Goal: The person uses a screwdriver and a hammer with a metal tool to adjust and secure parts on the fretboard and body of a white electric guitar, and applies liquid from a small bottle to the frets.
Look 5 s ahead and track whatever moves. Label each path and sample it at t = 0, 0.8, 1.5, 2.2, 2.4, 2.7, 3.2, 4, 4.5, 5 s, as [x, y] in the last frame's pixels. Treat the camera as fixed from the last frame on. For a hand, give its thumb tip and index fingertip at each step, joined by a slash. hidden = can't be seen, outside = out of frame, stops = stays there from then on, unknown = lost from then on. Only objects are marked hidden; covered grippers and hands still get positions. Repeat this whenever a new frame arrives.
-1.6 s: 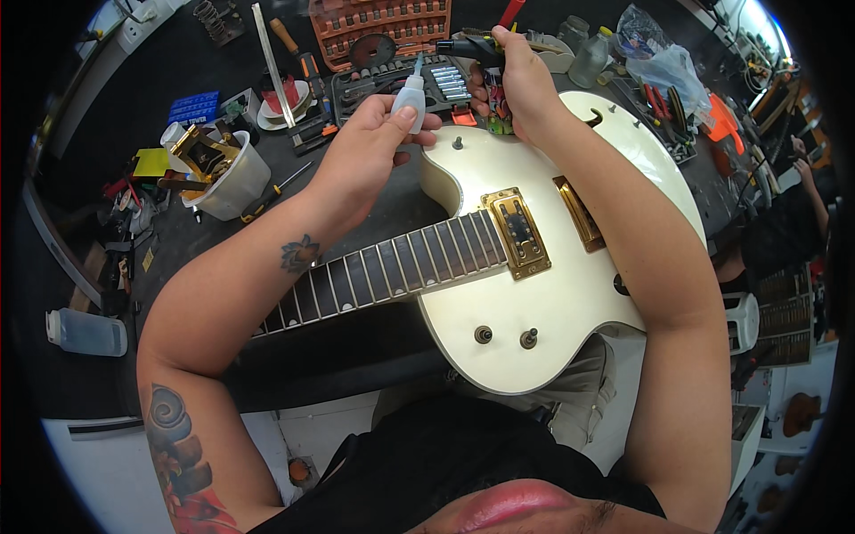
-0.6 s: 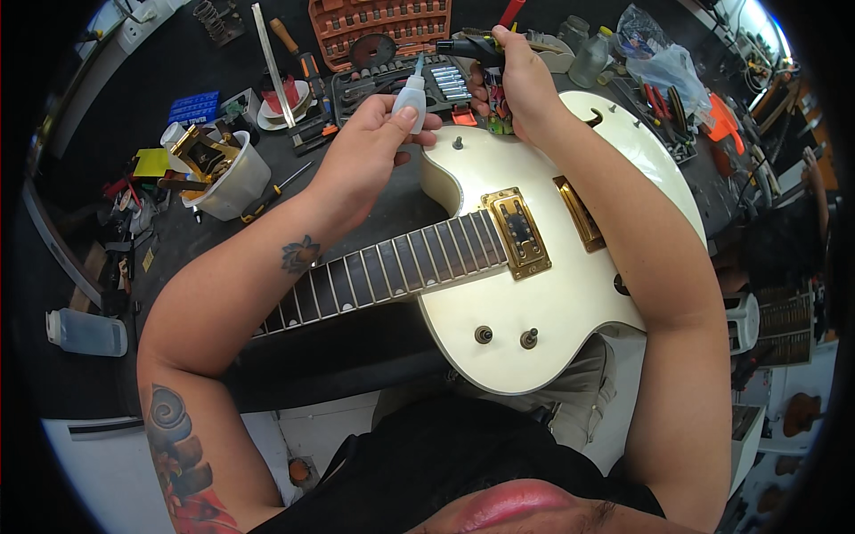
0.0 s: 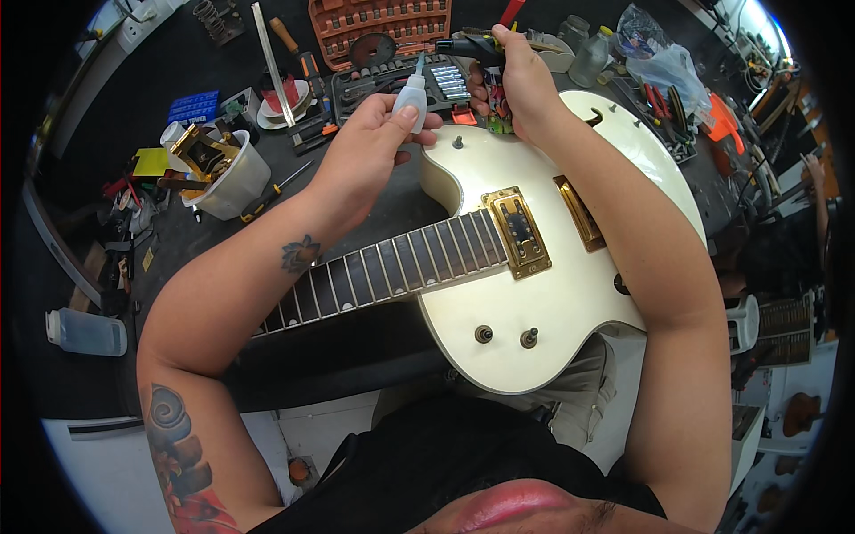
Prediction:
colorful torch lighter with black head: [493, 77] [494, 78] [493, 78] [495, 77] [494, 78] [494, 77] [494, 78] [507, 74] [508, 72] [511, 59]
right hand: [497, 31]/[476, 69] [498, 31]/[476, 71] [497, 31]/[476, 70] [496, 32]/[476, 70] [497, 32]/[476, 70] [498, 33]/[477, 70] [496, 32]/[476, 71] [530, 19]/[498, 62] [530, 20]/[499, 62] [529, 19]/[508, 39]

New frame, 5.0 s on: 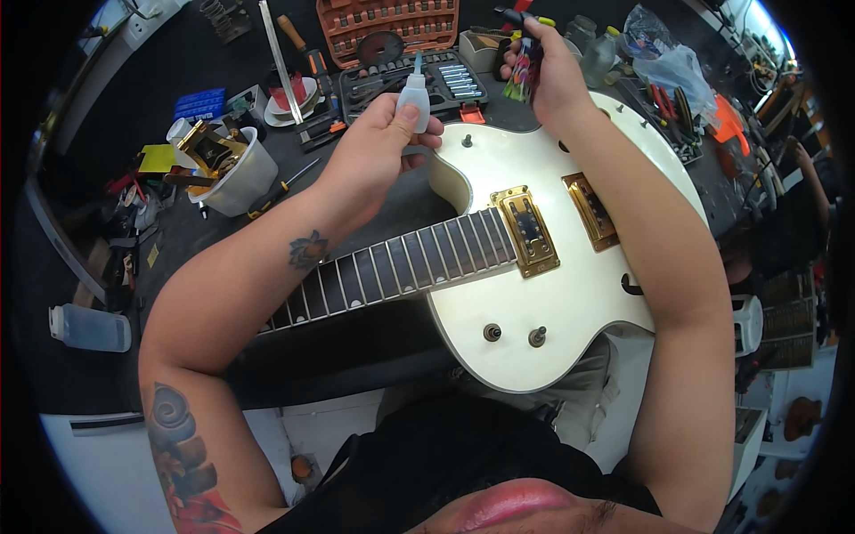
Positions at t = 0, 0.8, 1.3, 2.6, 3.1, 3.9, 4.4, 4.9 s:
small white squeeze bottle with teal nozzle: [414, 100] [419, 104] [422, 102] [461, 151] [459, 135] [445, 135] [118, 298] [96, 332]
colorful torch lighter with black head: [522, 59] [510, 62] [503, 84] stops
left hand: [413, 101]/[430, 115] [420, 105]/[434, 117] [426, 106]/[433, 111] [444, 134]/[461, 144] [441, 133]/[474, 122] [428, 123]/[449, 117] [120, 288]/[140, 274] [111, 322]/[118, 322]
right hand: [538, 19]/[517, 39] [508, 82]/[516, 48] [529, 68]/[544, 53] [599, 95]/[606, 98] [600, 95]/[609, 100] [596, 94]/[604, 99] [586, 230]/[581, 183] [360, 327]/[381, 281]

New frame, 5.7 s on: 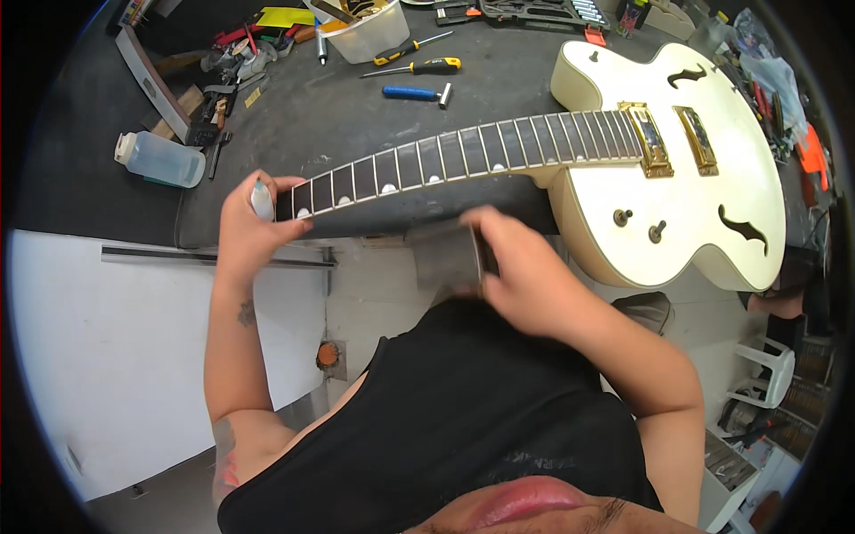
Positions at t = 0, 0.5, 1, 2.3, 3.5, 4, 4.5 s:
small white squeeze bottle with teal nozzle: [262, 200] [272, 226] [264, 243] [592, 17] [626, 101] stops
white electric guitar: [647, 142] [648, 151] [640, 145] [511, 187] hidden [568, 213] [568, 214]
dark brown neck support block: [446, 258] [500, 11] stops
left hand: [303, 222]/[269, 202] [315, 249]/[280, 231] [310, 261]/[279, 238] [577, 9]/[600, 31] [625, 82]/[623, 95] [629, 90]/[620, 97] [629, 94]/[626, 101]
right hand: [480, 270]/[471, 225] [508, 19]/outside [565, 5]/outside [694, 52]/[705, 64] unknown

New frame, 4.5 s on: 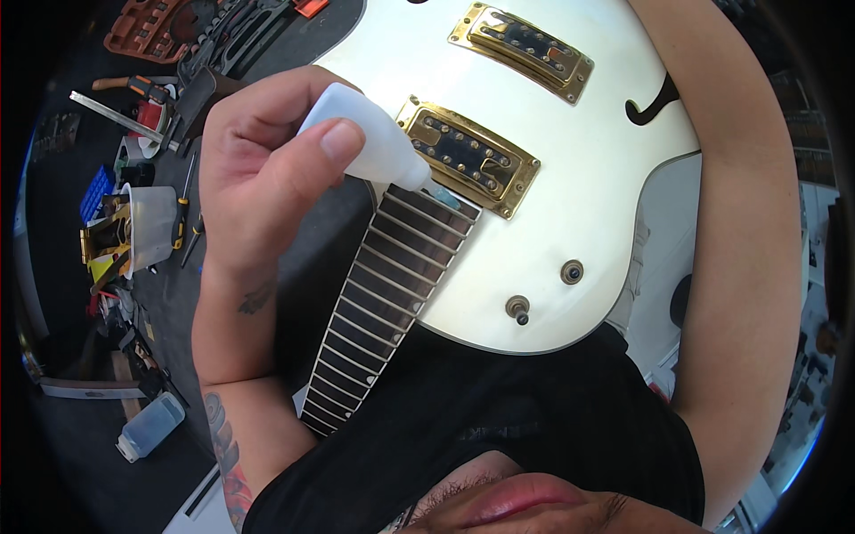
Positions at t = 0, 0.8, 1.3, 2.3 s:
small white squeeze bottle with teal nozzle: [370, 139] [358, 130] [337, 120] [318, 111]
white electric guitar: [466, 158] [470, 157] [474, 157] [503, 156]
left hand: [349, 131]/[372, 116] [336, 118]/[357, 106] [313, 99]/[335, 105] [300, 92]/[334, 98]

